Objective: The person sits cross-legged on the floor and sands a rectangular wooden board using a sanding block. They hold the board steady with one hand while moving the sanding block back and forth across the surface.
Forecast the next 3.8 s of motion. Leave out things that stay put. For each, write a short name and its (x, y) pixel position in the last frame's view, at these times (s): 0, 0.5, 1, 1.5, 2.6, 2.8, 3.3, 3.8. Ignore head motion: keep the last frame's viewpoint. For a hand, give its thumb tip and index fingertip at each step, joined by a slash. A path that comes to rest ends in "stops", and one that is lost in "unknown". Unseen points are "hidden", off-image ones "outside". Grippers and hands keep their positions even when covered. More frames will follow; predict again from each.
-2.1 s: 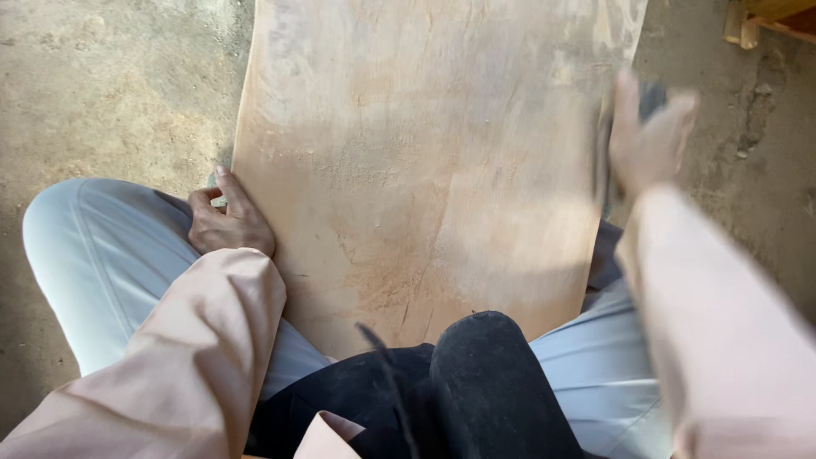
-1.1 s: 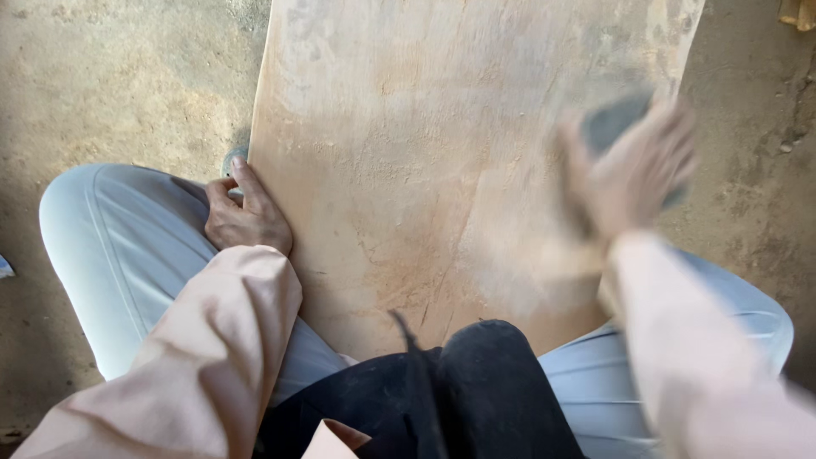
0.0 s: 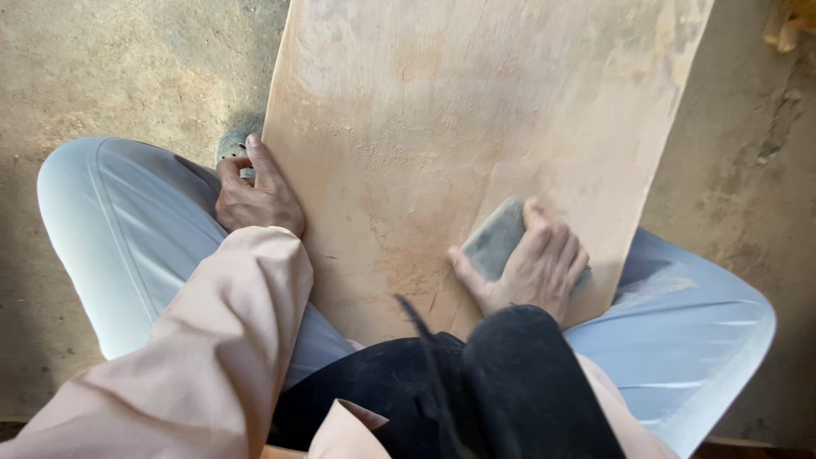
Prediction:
gray sanding block: (514, 251) (576, 115) (605, 34) (526, 83) (455, 253) (589, 45) (474, 195) (436, 221)
right hand: (464, 231)/(549, 179) (511, 110)/(601, 77) (540, 18)/outside (465, 100)/(547, 40) (402, 266)/(465, 184) (523, 48)/(618, 6) (415, 192)/(494, 113) (379, 217)/(447, 138)

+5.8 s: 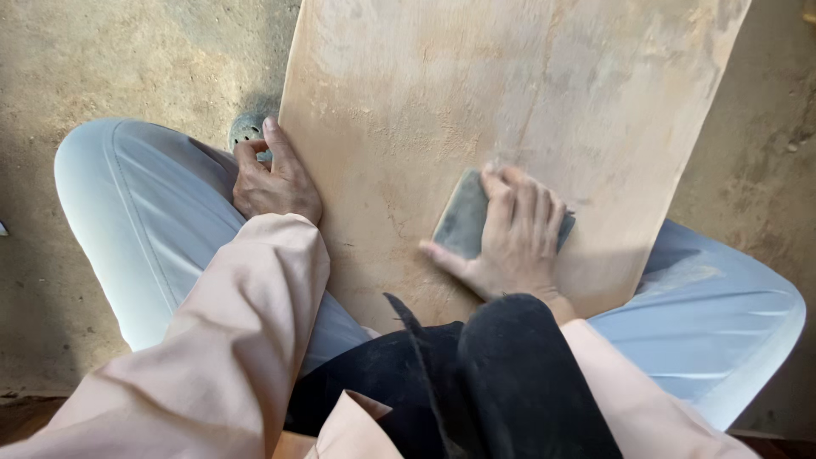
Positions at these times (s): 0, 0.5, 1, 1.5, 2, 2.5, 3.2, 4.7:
gray sanding block: (487, 222) (547, 82) (572, 73) (596, 64) (553, 242) (670, 89) (669, 147) (678, 176)
left hand: (271, 123)/(273, 151) (277, 124)/(271, 149) (273, 121)/(274, 149) (272, 117)/(275, 144) (261, 108)/(265, 136) (266, 102)/(264, 132) (258, 108)/(258, 138) (272, 102)/(273, 134)
right hand: (425, 225)/(498, 136) (481, 102)/(577, 24) unknown

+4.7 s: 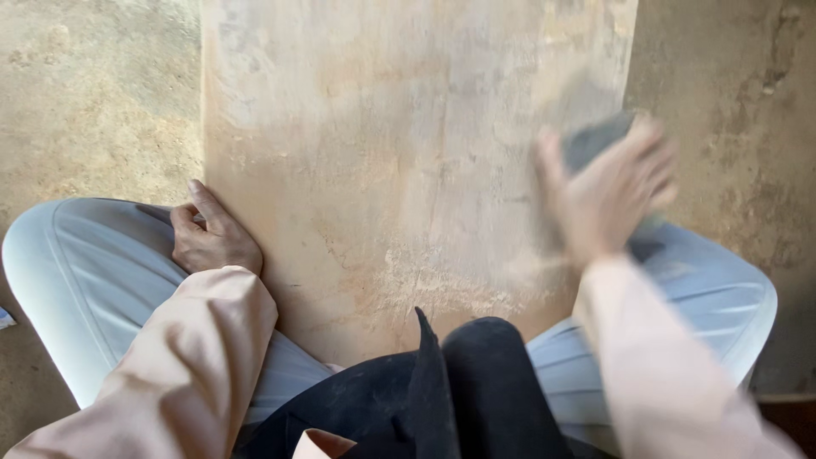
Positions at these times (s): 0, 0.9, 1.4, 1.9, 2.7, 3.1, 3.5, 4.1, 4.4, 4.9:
gray sanding block: (609, 161) (634, 20) (588, 13) (554, 166) (636, 37) (577, 214) (591, 1) outside (460, 211) (461, 135)
left hand: (195, 185)/(211, 209) (190, 180)/(201, 208) (203, 187)/(217, 211) (200, 183)/(221, 209) (210, 189)/(222, 213) (213, 191)/(229, 217) (214, 191)/(228, 214) (223, 184)/(236, 208) (226, 182)/(243, 206) (237, 187)/(247, 210)
right hand: (550, 142)/(642, 124) (569, 4)/outside (522, 38)/outside (493, 188)/(550, 102) (574, 37)/outside (518, 186)/(600, 158) outside outside (404, 225)/(460, 136) (401, 153)/(473, 65)

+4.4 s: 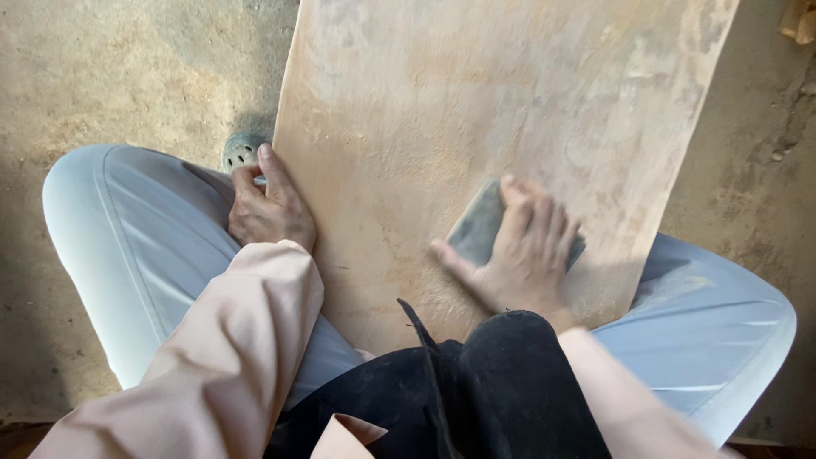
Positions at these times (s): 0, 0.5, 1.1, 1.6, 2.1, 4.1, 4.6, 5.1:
gray sanding block: (501, 233) (516, 160) (496, 118) (518, 59) (401, 12) (293, 141) (333, 76) (343, 57)
left hand: (266, 149)/(269, 175) (274, 156)/(273, 180) (275, 161)/(270, 180) (254, 200)/(264, 225) (239, 210)/(258, 231) (233, 222)/(253, 236) stops
right hand: (442, 234)/(518, 162) (453, 163)/(546, 97) (432, 116)/(519, 53) (443, 59)/(537, 3) (325, 32)/outside (235, 166)/(259, 59) (269, 88)/(336, 12) unknown

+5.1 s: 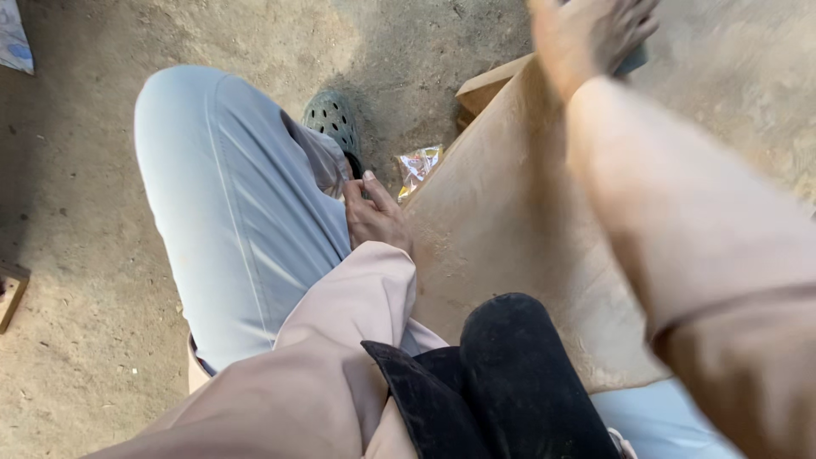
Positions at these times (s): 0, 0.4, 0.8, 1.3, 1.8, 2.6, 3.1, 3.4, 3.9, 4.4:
gray sanding block: (565, 69) (583, 56) (448, 170) (531, 78) (512, 130) (479, 222) (587, 125) (587, 125) (516, 239) (611, 137)
left hand: (370, 173)/(373, 190) (375, 174)/(381, 192) (370, 175)/(375, 191) (369, 178)/(376, 194) (371, 173)/(377, 190) (363, 162)/(370, 180) (361, 168)/(369, 188) (361, 168)/(368, 185) (363, 165)/(368, 182) (358, 166)/(362, 178)

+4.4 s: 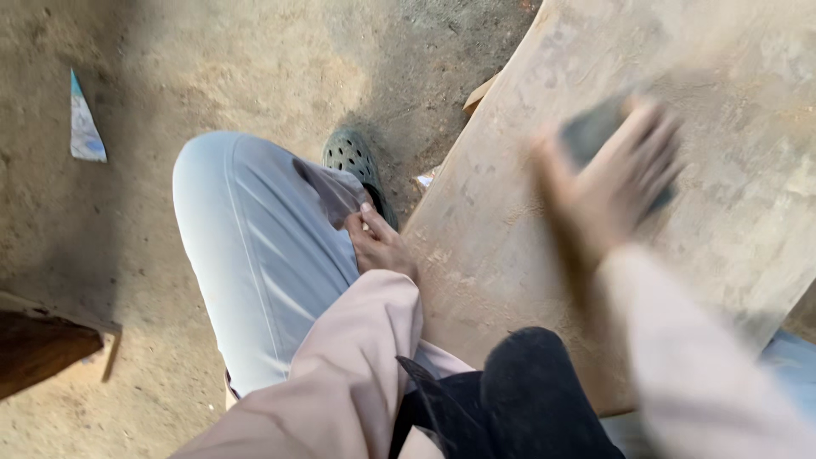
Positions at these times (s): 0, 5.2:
gray sanding block: (609, 150) (573, 251)
left hand: (367, 207)/(374, 217) (366, 190)/(377, 210)
right hand: (546, 131)/(634, 92) (513, 234)/(601, 187)

